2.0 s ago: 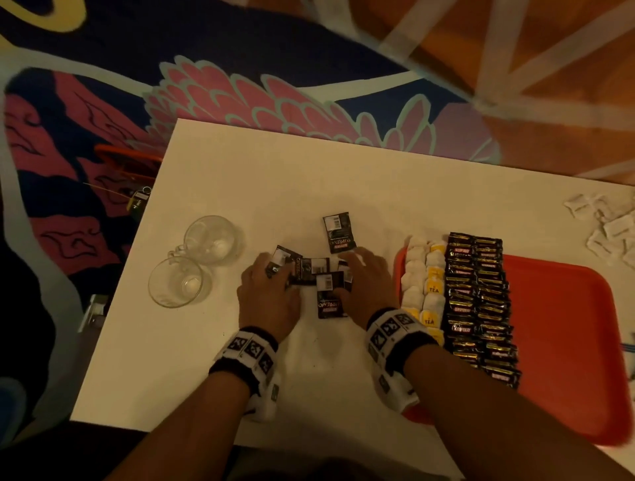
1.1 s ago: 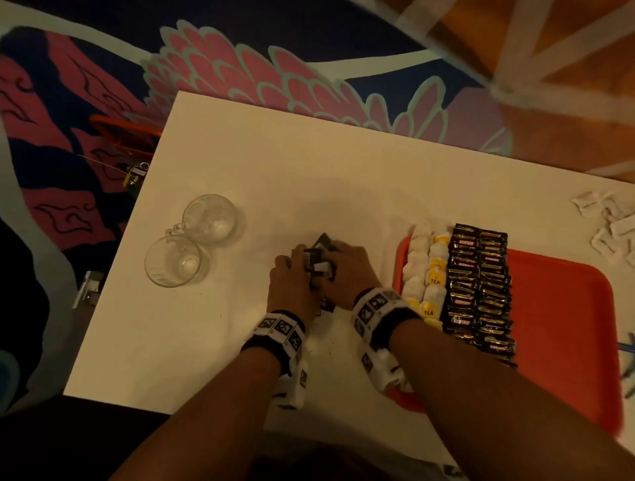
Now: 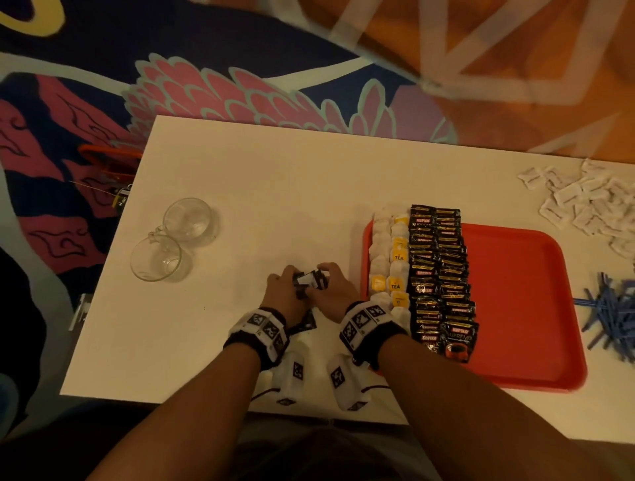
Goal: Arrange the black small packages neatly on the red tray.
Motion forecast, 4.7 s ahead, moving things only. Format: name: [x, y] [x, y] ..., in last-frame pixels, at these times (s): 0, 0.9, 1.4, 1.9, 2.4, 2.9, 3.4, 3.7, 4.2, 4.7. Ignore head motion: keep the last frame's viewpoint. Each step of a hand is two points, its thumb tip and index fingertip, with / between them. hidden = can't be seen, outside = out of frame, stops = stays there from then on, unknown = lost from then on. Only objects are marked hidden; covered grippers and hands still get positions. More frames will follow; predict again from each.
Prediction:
bunch of black coffee sachets: [311, 283] [291, 295] [364, 272] [461, 291] [534, 327] [538, 331] [529, 329] [543, 338] [529, 354] [537, 366]
left hand: [307, 295]/[300, 281] [301, 304]/[285, 297] [368, 267]/[362, 273] [477, 286]/[486, 293] [528, 322]/[509, 294] [544, 328]/[525, 297] [532, 327]/[532, 302] [553, 334]/[543, 307] [529, 350]/[528, 321] [532, 354]/[520, 323]
right hand: [308, 287]/[318, 264] [294, 329]/[307, 312] [348, 285]/[348, 261] [463, 285]/[469, 265] [591, 299]/[614, 307] [577, 312]/[587, 292] [584, 299]/[587, 285] [553, 328]/[547, 306] [591, 319]/[616, 323] [573, 334]/[581, 343]

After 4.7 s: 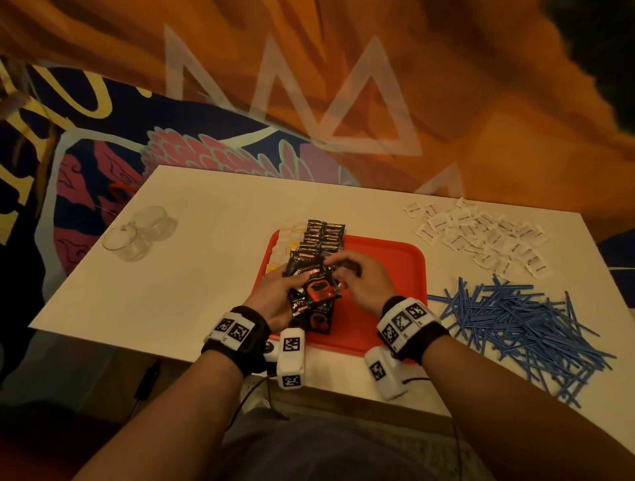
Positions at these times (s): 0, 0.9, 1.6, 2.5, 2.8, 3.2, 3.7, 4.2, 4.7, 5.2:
bunch of black coffee sachets: [314, 288] [316, 290] [312, 285] [327, 280] [324, 281] [315, 275] [311, 277] [311, 286] [329, 278] [337, 268]
left hand: [310, 279]/[314, 265] [313, 279]/[313, 266] [302, 266]/[311, 258] [316, 279]/[323, 269] [321, 280]/[315, 269] [302, 276]/[304, 267] [297, 272]/[304, 270] [301, 277]/[309, 270] [318, 263]/[322, 260] [333, 267]/[337, 271]
right hand: [338, 268]/[326, 262] [322, 283]/[327, 275] [337, 284]/[321, 276] [336, 269]/[333, 266] [330, 267]/[334, 263] [326, 272]/[322, 257] [314, 272]/[312, 258] [303, 277]/[304, 272] [331, 231]/[314, 255] [329, 251]/[315, 244]

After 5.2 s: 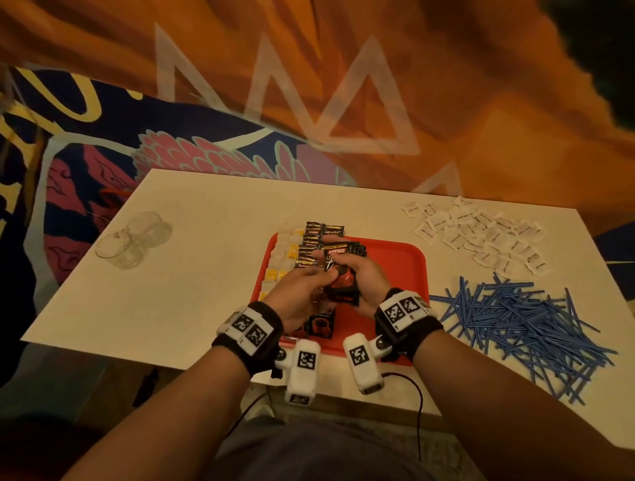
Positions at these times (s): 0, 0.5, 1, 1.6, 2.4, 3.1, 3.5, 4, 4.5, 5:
bunch of black coffee sachets: [340, 273] [326, 288] [331, 284] [319, 284] [296, 297] [276, 302] [282, 306] [286, 308] [292, 287] [277, 276]
left hand: [336, 272]/[340, 276] [329, 283]/[339, 271] [330, 265]/[347, 264] [330, 283]/[335, 277] [307, 295]/[308, 289] [285, 308]/[280, 291] [294, 315]/[286, 295] [298, 318]/[288, 295] [303, 295]/[292, 275] [285, 276]/[277, 262]
right hand: [331, 255]/[317, 248] [320, 325]/[305, 252] [319, 317]/[314, 265] [311, 294]/[334, 248] [310, 314]/[316, 313] [326, 322]/[331, 323] [324, 330]/[336, 326] [320, 322]/[336, 319] [324, 303]/[339, 300] [332, 295]/[348, 290]

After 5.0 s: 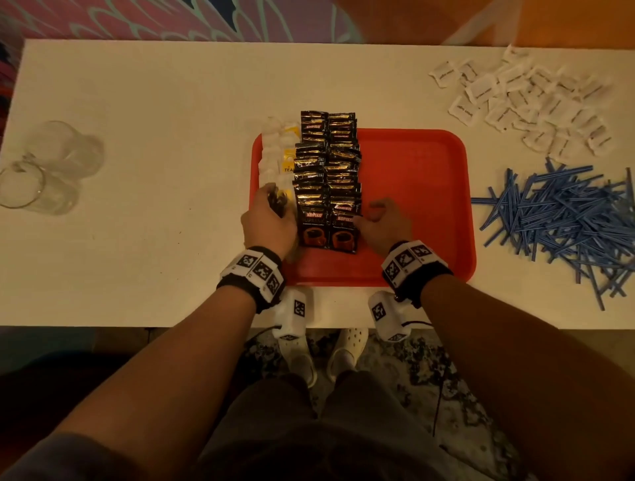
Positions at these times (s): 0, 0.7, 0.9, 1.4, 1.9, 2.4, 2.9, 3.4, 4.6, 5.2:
bunch of black coffee sachets: [278, 201] [263, 181] [233, 199] [251, 252] [261, 249] [235, 226] [277, 233] [302, 227] [241, 267] [300, 243]
left hand: [289, 202]/[273, 182] [278, 186]/[274, 176] [246, 204]/[241, 180] [265, 260]/[253, 233] [265, 257]/[263, 226] [249, 228]/[252, 239] [299, 223]/[294, 216] [326, 231]/[318, 217] [248, 258]/[249, 256] [325, 235]/[314, 226]
right hand: [353, 217]/[370, 205] [350, 185]/[342, 172] [355, 190]/[361, 166] [298, 287]/[287, 267] [288, 289]/[285, 248] [304, 260]/[300, 253] [295, 257]/[305, 250] [323, 272]/[330, 266] [321, 251]/[325, 249] [316, 263]/[322, 262]

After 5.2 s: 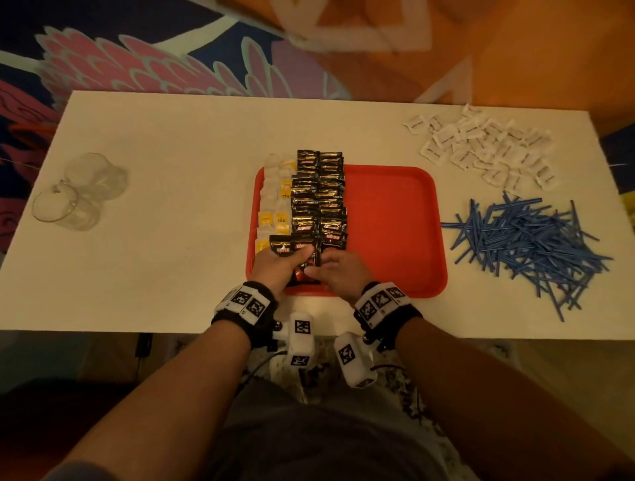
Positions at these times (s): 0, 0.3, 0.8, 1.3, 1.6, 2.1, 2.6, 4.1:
bunch of black coffee sachets: [294, 253] [300, 248] [277, 248] [290, 248] [290, 243] [288, 244] [291, 242] [236, 274]
left hand: [315, 245]/[306, 240] [314, 245]/[312, 242] [291, 247]/[287, 250] [304, 253]/[289, 239] [304, 246]/[289, 234] [301, 245]/[286, 236] [291, 224]/[296, 233] [236, 260]/[238, 259]
right hand: [307, 270]/[312, 270] [319, 270]/[324, 268] [335, 266]/[337, 263] [332, 264]/[344, 259] [340, 253]/[350, 248] [339, 254]/[349, 248] [327, 247]/[335, 249] [311, 276]/[320, 275]

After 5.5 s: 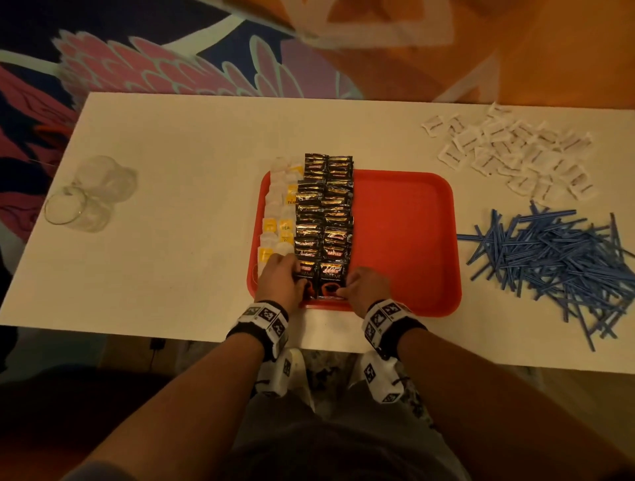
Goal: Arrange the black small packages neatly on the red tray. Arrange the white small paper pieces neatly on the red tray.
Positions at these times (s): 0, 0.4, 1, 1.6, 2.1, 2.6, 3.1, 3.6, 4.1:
bunch of small white paper packets: [447, 132] [447, 132] [447, 132] [447, 132] [447, 132] [447, 132] [458, 132] [452, 159] [449, 162]
left hand: [301, 277]/[297, 269] [305, 274]/[296, 264] [296, 258]/[291, 220] [303, 227]/[298, 191] [297, 221]/[294, 187] [376, 210]/[379, 196] [490, 166]/[474, 143] [467, 166]/[462, 150] [466, 159]/[470, 157]
right hand: [335, 289]/[345, 286] [339, 277]/[352, 266] [336, 263]/[348, 229] [341, 243]/[348, 223] [338, 237]/[371, 217] [423, 261]/[412, 255] [512, 258]/[505, 251] [520, 244]/[515, 237] [514, 228]/[510, 223]

